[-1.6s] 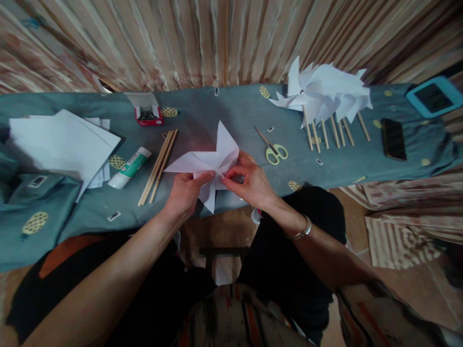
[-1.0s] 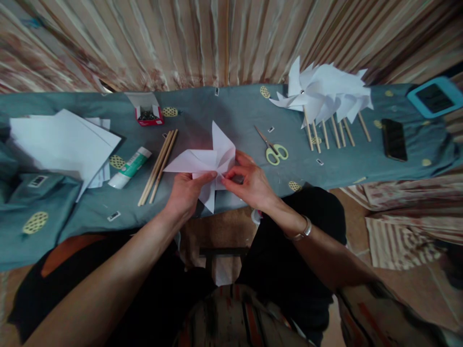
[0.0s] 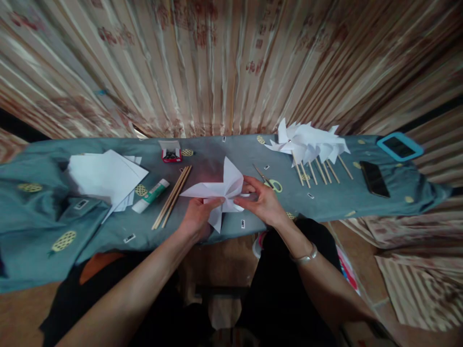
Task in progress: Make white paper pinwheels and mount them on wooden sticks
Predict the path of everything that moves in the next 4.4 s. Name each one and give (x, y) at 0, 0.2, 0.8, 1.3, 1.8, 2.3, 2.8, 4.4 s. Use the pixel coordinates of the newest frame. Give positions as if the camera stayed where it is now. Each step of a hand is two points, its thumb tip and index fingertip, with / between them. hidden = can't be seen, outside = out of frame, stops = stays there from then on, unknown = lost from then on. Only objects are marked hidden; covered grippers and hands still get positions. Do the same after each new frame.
white paper pinwheel: (224, 194) (225, 193) (228, 197) (227, 200) (213, 187) (60, 129) (43, 124) (41, 132)
left hand: (230, 198)/(225, 192) (231, 198)/(226, 192) (234, 202)/(228, 197) (232, 204)/(227, 201) (218, 192)/(215, 191) (81, 136)/(70, 135) (64, 132)/(45, 122) (48, 136)/(46, 139)
right hand: (233, 202)/(235, 180) (235, 201)/(237, 176) (231, 203)/(234, 185) (230, 205)/(232, 188) (253, 180)/(252, 173) (222, 194)/(218, 194) (200, 169)/(195, 168) (171, 153)/(167, 154)

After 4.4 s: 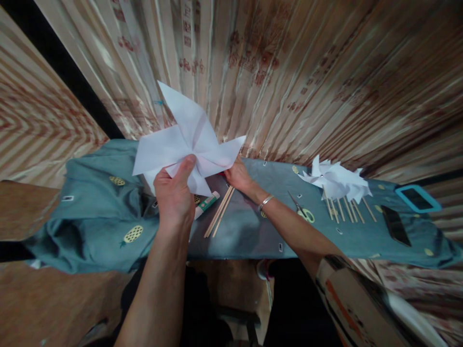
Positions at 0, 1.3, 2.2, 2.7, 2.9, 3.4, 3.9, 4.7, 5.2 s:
white paper pinwheel: (192, 149) (199, 150) (244, 172) (251, 180) (258, 185) (259, 187) (274, 197) (274, 206) (274, 207)
metal thumbtack: hidden hidden (274, 202) (269, 207) (270, 211) (271, 210) (285, 216) (280, 215) (279, 215)
left hand: (198, 154)/(190, 153) (207, 155)/(198, 154) (247, 178)/(244, 176) (255, 185)/(250, 183) (261, 190)/(254, 191) (264, 192)/(256, 194) (276, 203)/(272, 204) (285, 215)/(280, 210) (286, 216)/(284, 210)
right hand: (223, 167)/(218, 166) (232, 166)/(227, 168) (276, 203)/(271, 202) (269, 208)/(267, 209) (271, 209)/(267, 210) (274, 210)/(266, 211) (289, 216)/(287, 218) (282, 216)/(281, 217) (281, 217)/(281, 218)

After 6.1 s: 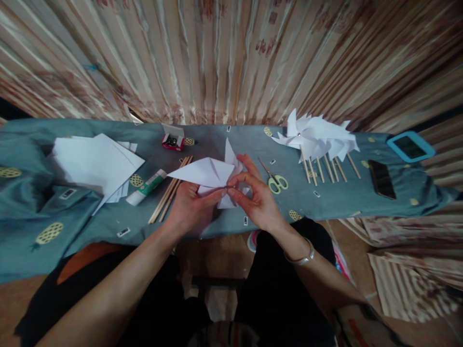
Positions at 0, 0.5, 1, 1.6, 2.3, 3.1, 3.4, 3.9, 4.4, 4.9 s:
white paper pinwheel: (216, 180) (222, 181) (226, 185) (226, 187) stops
left hand: (234, 190)/(229, 181) (236, 188)/(226, 181) (236, 194)/(229, 186) (241, 195)/(231, 186) (232, 194)/(228, 193) (233, 193)/(228, 194) (231, 194)/(224, 199) stops
right hand: (229, 191)/(228, 188) (227, 190)/(253, 150) (229, 198)/(229, 190) (229, 200)/(229, 186) (229, 200)/(229, 190) (229, 198)/(229, 187) (230, 199)/(229, 188) (229, 199)/(229, 192) stops

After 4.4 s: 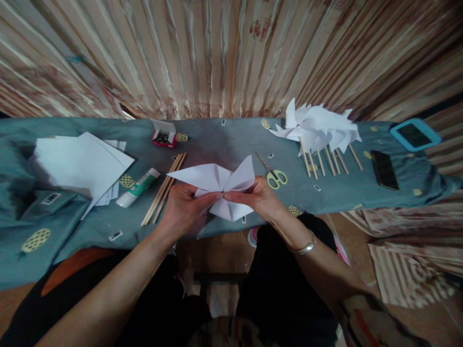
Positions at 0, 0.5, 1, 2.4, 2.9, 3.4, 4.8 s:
white paper pinwheel: (221, 187) (221, 187) (220, 185) (220, 184) (220, 185) (220, 186) (225, 223)
left hand: (224, 195)/(218, 198) (226, 194)/(217, 195) (224, 192)/(216, 198) (224, 194)/(221, 190) (227, 196)/(223, 190) (228, 195)/(223, 186) (220, 213)/(221, 216)
right hand: (224, 199)/(225, 191) (222, 197)/(224, 191) (222, 196)/(222, 187) (223, 196)/(221, 188) (222, 196)/(221, 190) (223, 193)/(225, 190) (234, 220)/(222, 208)

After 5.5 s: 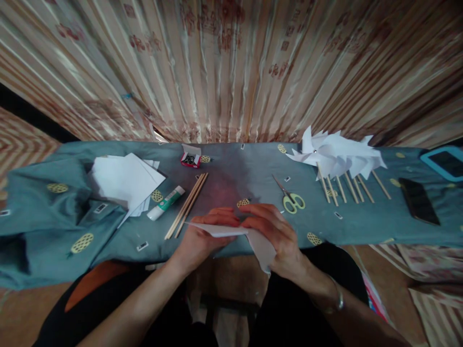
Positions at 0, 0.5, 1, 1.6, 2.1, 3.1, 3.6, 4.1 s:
white paper pinwheel: (239, 236) (248, 209) (231, 220) (234, 241) (235, 239) (239, 245) (254, 223) (268, 220)
wooden stick: (186, 205) (186, 205) (186, 205) (186, 205) (186, 205) (190, 197) (223, 205) (231, 209)
left hand: (239, 237)/(238, 226) (185, 202)/(184, 196) (153, 204)/(156, 199) (171, 211)/(173, 198) (177, 203)/(178, 190) (199, 197)/(199, 200) (221, 207)/(222, 208) (224, 215)/(225, 215)
right hand: (250, 233)/(241, 228) (265, 220)/(257, 213) (252, 231)/(242, 224) (247, 239)/(234, 236) (247, 240)/(236, 235) (251, 239)/(241, 233) (259, 225)/(253, 215) (274, 218)/(269, 203)

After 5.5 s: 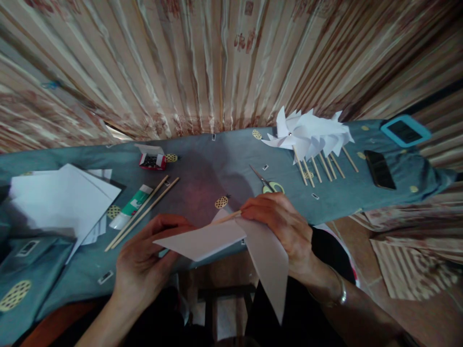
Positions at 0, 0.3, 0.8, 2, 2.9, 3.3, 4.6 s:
white paper pinwheel: (235, 239) (235, 239) (233, 239) (224, 169) (215, 152) (221, 157) (218, 159)
metal thumbtack: hidden hidden hidden (225, 169) (216, 152) (222, 157) (220, 159)
wooden stick: (206, 227) (207, 230) (204, 234) (196, 205) (195, 202) (198, 211) (196, 217)
left hand: (188, 239)/(195, 237) (184, 242)/(195, 237) (182, 244)/(194, 243) (192, 222)/(195, 214) (197, 217)/(193, 200) (206, 220)/(200, 205) (205, 225)/(199, 210)
right hand: (252, 230)/(240, 216) (255, 234)/(241, 215) (245, 234)/(235, 219) (265, 177)/(258, 154) (237, 196)/(227, 191) (223, 216)/(210, 206) (228, 223)/(211, 212)

